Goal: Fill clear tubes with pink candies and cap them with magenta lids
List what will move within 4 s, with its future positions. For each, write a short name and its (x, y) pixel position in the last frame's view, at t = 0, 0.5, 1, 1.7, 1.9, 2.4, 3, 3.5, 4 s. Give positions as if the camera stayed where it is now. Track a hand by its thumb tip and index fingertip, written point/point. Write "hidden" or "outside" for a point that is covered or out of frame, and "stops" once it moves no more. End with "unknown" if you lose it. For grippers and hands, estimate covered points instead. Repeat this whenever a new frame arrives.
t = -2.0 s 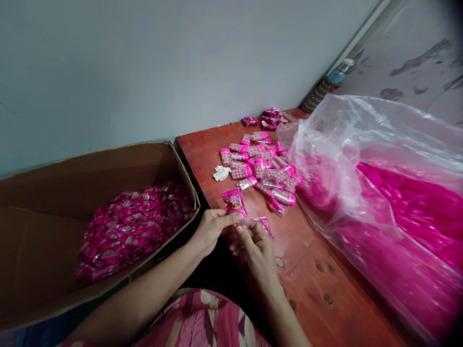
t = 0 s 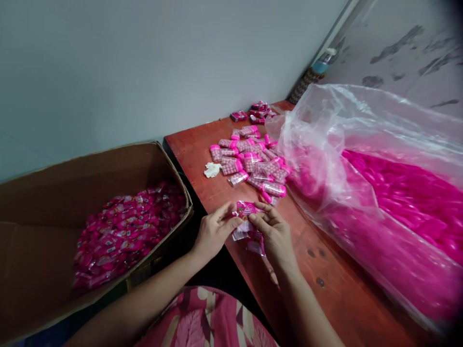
pink printed plastic wrapper: (245, 209) (232, 216) (215, 205) (221, 201) (214, 198) (208, 195) (214, 195) (219, 192) (225, 194)
candy tube with magenta lid: (238, 177) (237, 178) (245, 195) (237, 225) (244, 200) (235, 192) (227, 212) (227, 213) (230, 214)
left hand: (242, 221)/(242, 208) (233, 216)/(235, 221) (217, 202)/(216, 205) (221, 201)/(220, 204) (214, 198)/(214, 201) (208, 195)/(209, 196) (216, 194)/(217, 200) (224, 198)/(224, 207) (232, 202)/(230, 215)
right hand: (250, 214)/(253, 205) (236, 173)/(248, 177) (242, 196)/(244, 196) (239, 225)/(238, 221) (243, 199)/(243, 205) (239, 197)/(239, 197) (229, 216)/(227, 222) (228, 218)/(226, 222) (233, 217)/(229, 225)

